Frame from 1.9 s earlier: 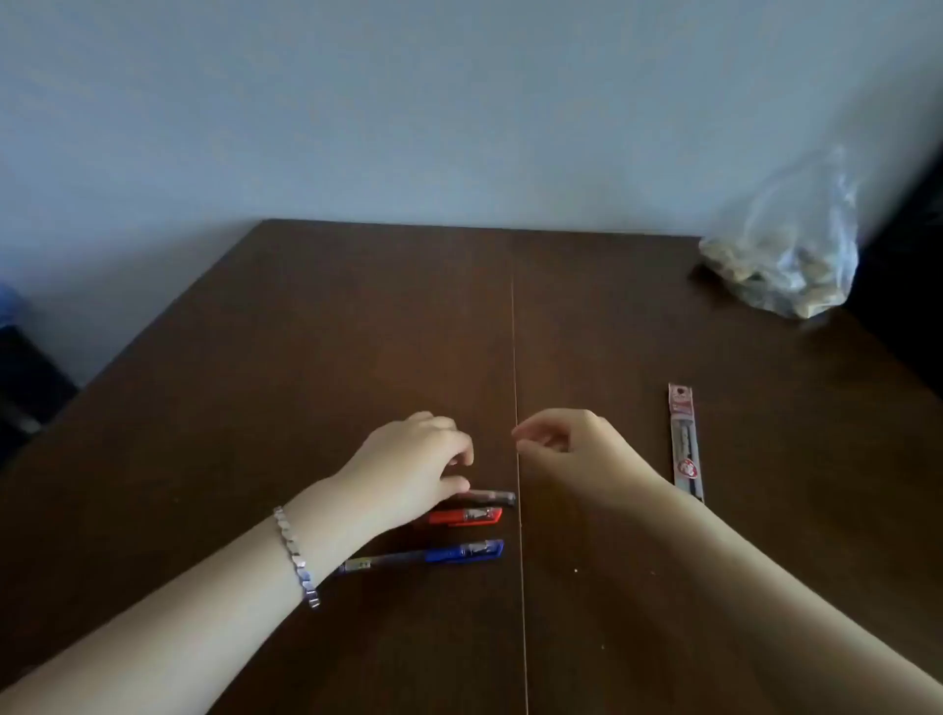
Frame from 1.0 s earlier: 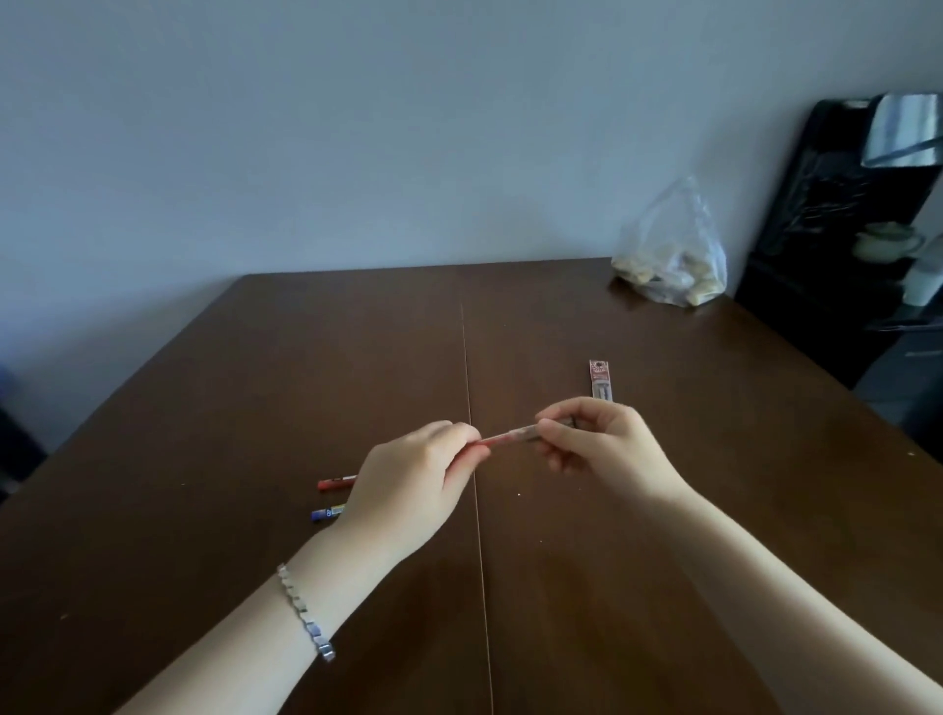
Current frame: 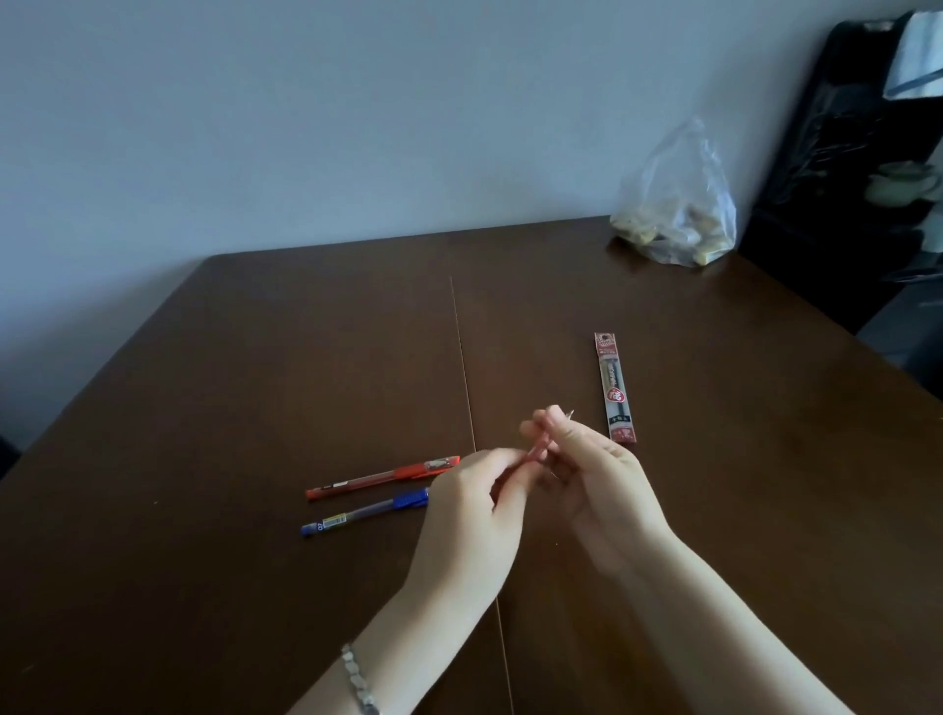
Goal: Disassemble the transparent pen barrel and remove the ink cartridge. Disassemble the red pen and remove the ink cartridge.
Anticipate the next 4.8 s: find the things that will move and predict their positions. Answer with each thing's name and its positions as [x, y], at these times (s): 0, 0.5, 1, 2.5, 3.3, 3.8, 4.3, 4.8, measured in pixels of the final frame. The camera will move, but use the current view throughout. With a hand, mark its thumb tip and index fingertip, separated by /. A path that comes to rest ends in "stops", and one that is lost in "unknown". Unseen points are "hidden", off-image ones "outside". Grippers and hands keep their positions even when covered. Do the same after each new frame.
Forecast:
transparent pen barrel: [530, 457] [545, 464] [541, 465] [495, 491] [414, 441] [390, 449] stops
red pen barrel: [382, 478] [382, 478] [382, 478] [382, 478] [382, 478] [425, 454] [521, 524] [443, 479]
red pen cap: [436, 466] [436, 466] [436, 466] [436, 466] [436, 466] [455, 438] [567, 484] [602, 408]
clear pen tip cone: [564, 417] [575, 422] [575, 432] [620, 441] [604, 468] stops
left hand: [540, 457]/[550, 446] [544, 460]/[561, 501] [541, 462]/[554, 493] [500, 487]/[500, 505] [416, 428]/[414, 400] [435, 443]/[432, 428] [541, 491]/[551, 507] [479, 441]/[483, 424]
right hand: [547, 416]/[531, 430] [557, 421]/[556, 434] [564, 434]/[539, 446] [614, 447]/[609, 435] [604, 479]/[601, 452] [584, 451]/[583, 431] [544, 471]/[537, 492] [595, 392]/[589, 406]

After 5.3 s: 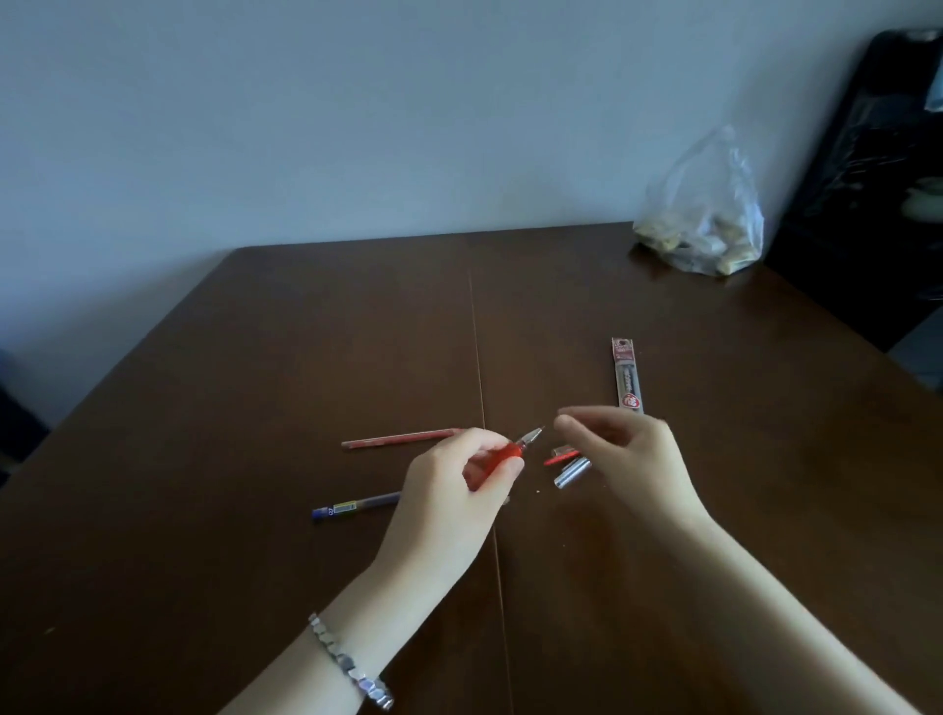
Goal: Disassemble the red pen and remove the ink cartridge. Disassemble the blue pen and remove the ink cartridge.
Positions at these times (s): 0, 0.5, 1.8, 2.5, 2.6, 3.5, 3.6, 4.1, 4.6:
red pen barrel: [494, 460] [520, 479] [533, 495] [538, 493] [539, 490] [433, 445] [431, 450] [403, 455] [403, 455]
blue pen barrel: [380, 501] [380, 501] [380, 501] [380, 501] [380, 501] [380, 501] [380, 501] [424, 491] [506, 503]
blue pen cap: [452, 485] [452, 485] [452, 485] [452, 485] [452, 485] [452, 485] [452, 485] [454, 483] [565, 472]
metallic pen tip cone: [532, 436] [557, 454] [577, 468] [583, 470] [581, 471] [594, 434] stops
left hand: [520, 454]/[524, 444] [553, 467]/[550, 466] [556, 484]/[557, 474] [556, 486]/[557, 476] [555, 485]/[559, 479] [446, 436]/[452, 422] [440, 437]/[449, 426] [437, 491]/[433, 471] [557, 488]/[569, 485]
right hand: [556, 418]/[552, 419] [544, 435]/[547, 457] [559, 465]/[547, 469] [556, 473]/[553, 488] [564, 476]/[558, 488] [611, 432]/[585, 415] [624, 435]/[598, 417] [571, 495]/[553, 475] [534, 473]/[532, 482]

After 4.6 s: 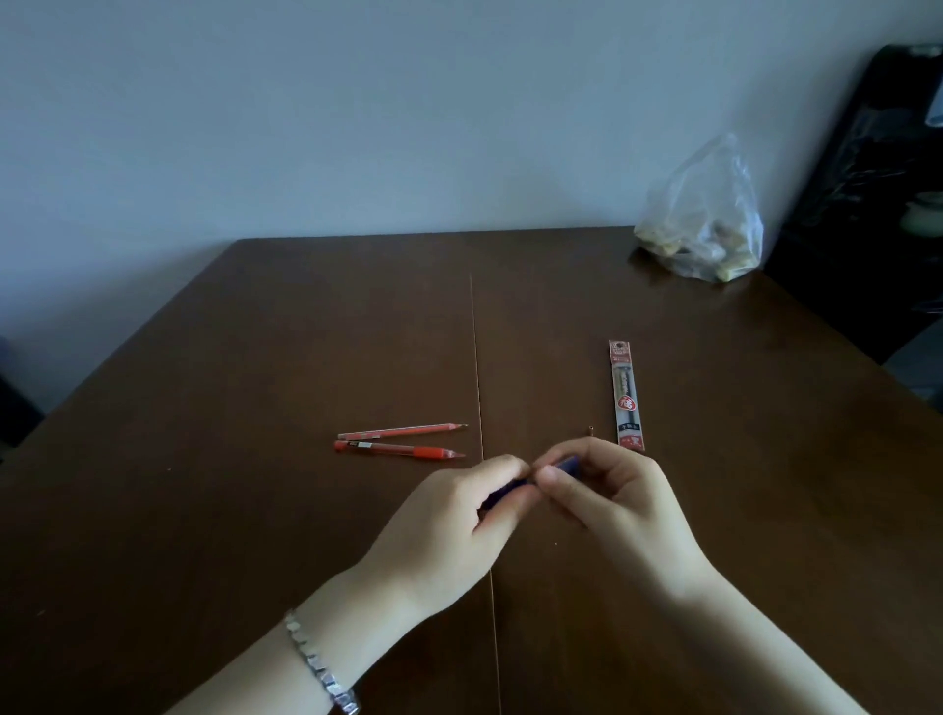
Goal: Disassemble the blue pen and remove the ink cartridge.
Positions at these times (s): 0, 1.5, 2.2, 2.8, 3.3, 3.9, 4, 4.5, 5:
red pen barrel: [398, 448] [398, 448] [398, 448] [398, 448] [398, 448] [398, 448] [398, 448] [398, 448] [429, 452]
blue pen barrel: [500, 495] [537, 472] [529, 490] [520, 498] [486, 501] [464, 503] [446, 494] [392, 490] [409, 487]
blue pen cap: [558, 469] [557, 498] stops
dark pen tip cone: hidden [564, 458] [569, 472] [571, 475] [612, 506] stops
blue ink cartridge: hidden hidden hidden hidden hidden [538, 502] [540, 490] [495, 391] [496, 394]
left hand: [550, 485]/[562, 483] [564, 464]/[564, 476] [559, 478]/[554, 477] [549, 487]/[547, 489] [517, 489]/[519, 489] [520, 509]/[520, 494] [495, 500]/[499, 484] [449, 489]/[461, 463] [423, 470]/[436, 451]
right hand: [529, 469]/[526, 478] [571, 453]/[539, 448] [560, 462]/[545, 472] [561, 463]/[553, 477] [611, 507]/[604, 489] [548, 508]/[545, 499] [583, 492]/[566, 484] [533, 389]/[521, 388] [521, 436]/[506, 424]

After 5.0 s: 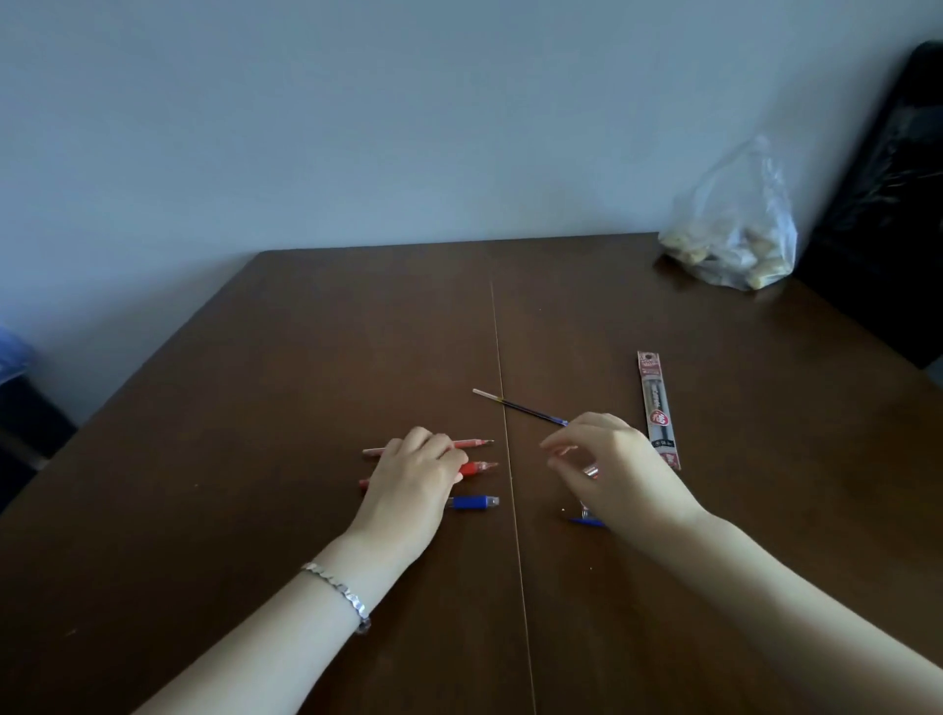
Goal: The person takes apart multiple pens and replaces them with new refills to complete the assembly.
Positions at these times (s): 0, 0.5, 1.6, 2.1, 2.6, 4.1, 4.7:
transparent pen barrel: [457, 444] [457, 444] [454, 446] [421, 533] [436, 594] [443, 505] [443, 505]
red pen barrel: [457, 470] [421, 457] [432, 405] stops
blue pen barrel: [449, 503] [449, 503] [449, 503] [449, 503] [433, 605] [441, 519] [441, 519]
red ink cartridge: hidden [532, 437] [538, 401] stops
light red ink cartridge: hidden hidden [480, 439] [504, 482] [557, 562] [540, 387] [564, 409]
left hand: [449, 488]/[463, 469] [432, 475]/[440, 452] [452, 452]/[455, 444] [485, 571]/[459, 500] [472, 612]/[470, 565] [449, 501]/[461, 447] [452, 497]/[460, 459]
right hand: [553, 455]/[536, 442] [595, 426]/[584, 423] [550, 464]/[539, 439] [555, 463]/[545, 461] [557, 490]/[547, 464] [551, 385]/[547, 387] [659, 398]/[709, 385]

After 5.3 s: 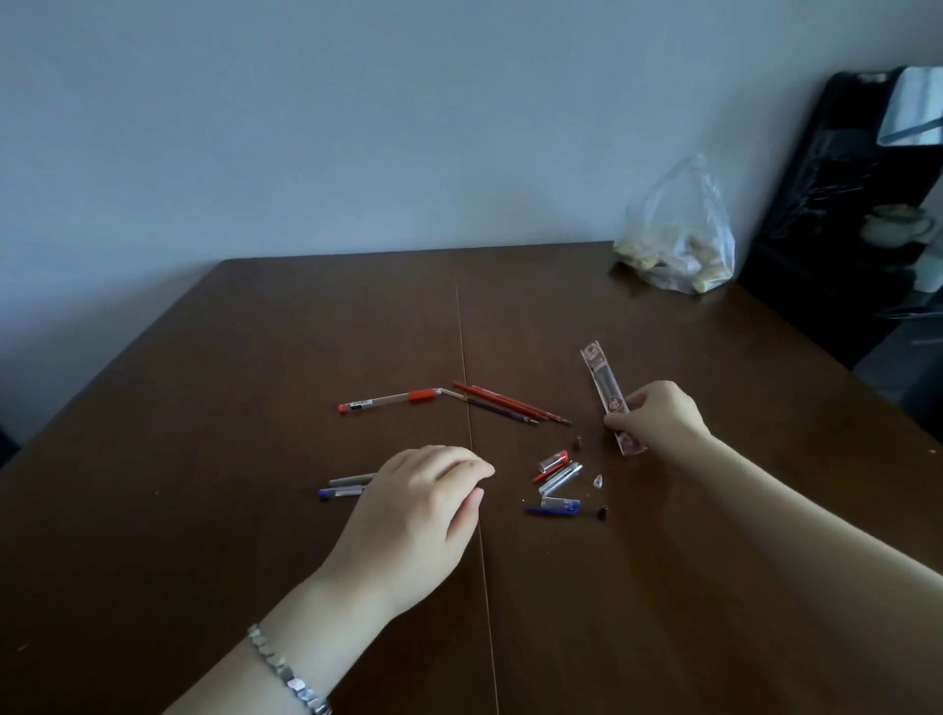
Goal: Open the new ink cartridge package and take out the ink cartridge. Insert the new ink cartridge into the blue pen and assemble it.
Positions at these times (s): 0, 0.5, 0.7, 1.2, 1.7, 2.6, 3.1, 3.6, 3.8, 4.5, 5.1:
blue pen barrel: [352, 491] [352, 491] [352, 491] [352, 491] [352, 491] [352, 491] [352, 491] [352, 491] [352, 491] [389, 490] [459, 488]
red ink cartridge package: [613, 398] [496, 469] [503, 484] [489, 509] [484, 540] [494, 515] [472, 509] [473, 522] [520, 537] [584, 576] [584, 576]
black ink cartridge: hidden hidden hidden hidden hidden hidden [602, 455] [714, 431] [668, 457] [698, 491] [574, 497]
left hand: [475, 500]/[490, 473] [517, 482]/[546, 457] [533, 472]/[523, 499] [524, 494]/[519, 509] [543, 521]/[541, 506] [557, 500]/[553, 499] [521, 490]/[518, 512] [524, 507]/[518, 527] [566, 528]/[571, 531] [427, 489]/[419, 462] [475, 495]/[485, 467]
right hand: [603, 421]/[614, 417] [564, 462]/[552, 459] [579, 489]/[572, 459] [548, 490]/[530, 462] [564, 497]/[552, 499] [567, 493]/[558, 487] [647, 425]/[637, 435] [723, 405]/[709, 409] [617, 471]/[615, 461] [679, 482]/[644, 480] [570, 504]/[548, 490]

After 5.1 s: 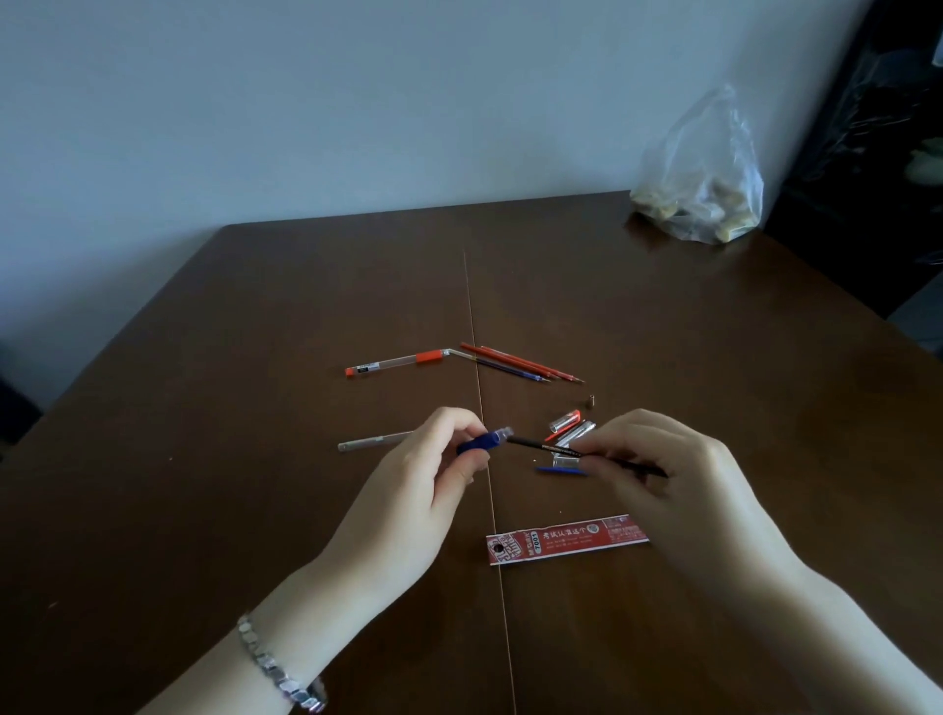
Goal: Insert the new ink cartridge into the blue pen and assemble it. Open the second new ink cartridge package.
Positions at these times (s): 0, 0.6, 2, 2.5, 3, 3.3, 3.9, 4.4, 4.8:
blue pen barrel: [461, 448] [464, 473] [448, 502] [423, 469] [404, 457] stops
red ink cartridge package: [592, 535] [592, 535] [592, 535] [592, 535] [592, 535] [592, 535] [582, 514] [504, 511] [498, 499]
black ink cartridge: [585, 456] [530, 470] [472, 494] [441, 463] [412, 456] stops
tiny black nib protector: hidden hidden [559, 469] [632, 369] [608, 390] stops
left hand: [483, 455]/[492, 427] [493, 487]/[506, 452] [563, 482]/[555, 465] [487, 450]/[492, 453] [455, 455]/[472, 434] [538, 473]/[546, 431] [629, 522]/[621, 466] [558, 517]/[571, 491] [557, 501]/[579, 464]
right hand: [581, 463]/[558, 450] [606, 485]/[574, 470] [555, 461]/[552, 481] [633, 367]/[627, 371] [641, 412]/[628, 393] [690, 505]/[686, 468] [684, 474]/[684, 462] [596, 480]/[591, 486] [584, 478]/[580, 473]

